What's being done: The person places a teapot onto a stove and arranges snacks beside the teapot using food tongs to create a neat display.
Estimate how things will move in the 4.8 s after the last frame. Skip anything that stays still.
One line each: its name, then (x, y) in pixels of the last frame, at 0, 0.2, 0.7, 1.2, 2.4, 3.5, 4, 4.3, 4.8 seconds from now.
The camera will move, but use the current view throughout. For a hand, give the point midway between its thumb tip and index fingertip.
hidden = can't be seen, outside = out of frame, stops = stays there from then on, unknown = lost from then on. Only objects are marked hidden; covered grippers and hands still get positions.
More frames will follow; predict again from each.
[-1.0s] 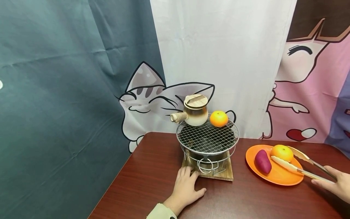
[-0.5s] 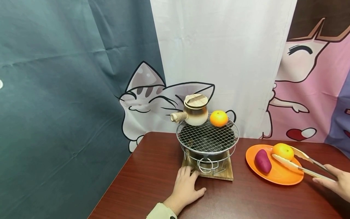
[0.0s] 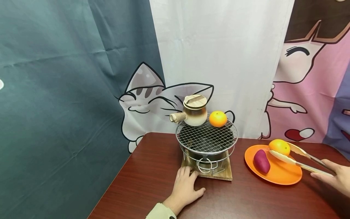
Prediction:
metal food tongs with cream tips: (305, 161) (304, 159) (299, 152) (295, 146) (275, 137) (254, 136) (249, 136) (247, 137) (245, 137)
orange tangerine: (279, 148) (277, 146) (272, 139) (267, 134) (248, 127) (229, 129) (225, 129) stops
right hand: (316, 169) (315, 166) (314, 159) (308, 153) (292, 141) (267, 142) (260, 143) (257, 142) (256, 142)

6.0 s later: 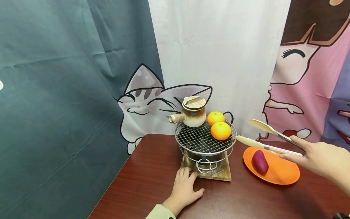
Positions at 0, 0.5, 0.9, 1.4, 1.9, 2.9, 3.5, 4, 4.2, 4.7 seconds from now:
metal food tongs with cream tips: (274, 141) (281, 157) (281, 168) (282, 173) (282, 172) (278, 153) (274, 145) (265, 142) (259, 141) (242, 141)
purple sweet potato: (260, 162) (260, 162) (260, 162) (263, 163) (263, 162) (257, 141) (252, 131) (241, 129) (236, 128) (220, 130)
right hand: (290, 147) (296, 162) (296, 175) (296, 180) (296, 178) (296, 158) (291, 152) (280, 149) (274, 149) (257, 148)

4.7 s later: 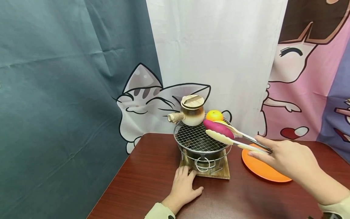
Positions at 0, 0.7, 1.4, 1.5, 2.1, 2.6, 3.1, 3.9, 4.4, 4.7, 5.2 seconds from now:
metal food tongs with cream tips: (241, 139) (220, 142) (219, 142) (219, 142) (231, 136) (263, 131) (288, 138) (316, 150) (317, 163) stops
purple sweet potato: (219, 129) (201, 135) (200, 138) stops
right hand: (255, 147) (231, 149) (228, 147) (228, 147) (241, 143) (272, 140) (300, 148) (326, 163) (324, 174) unknown

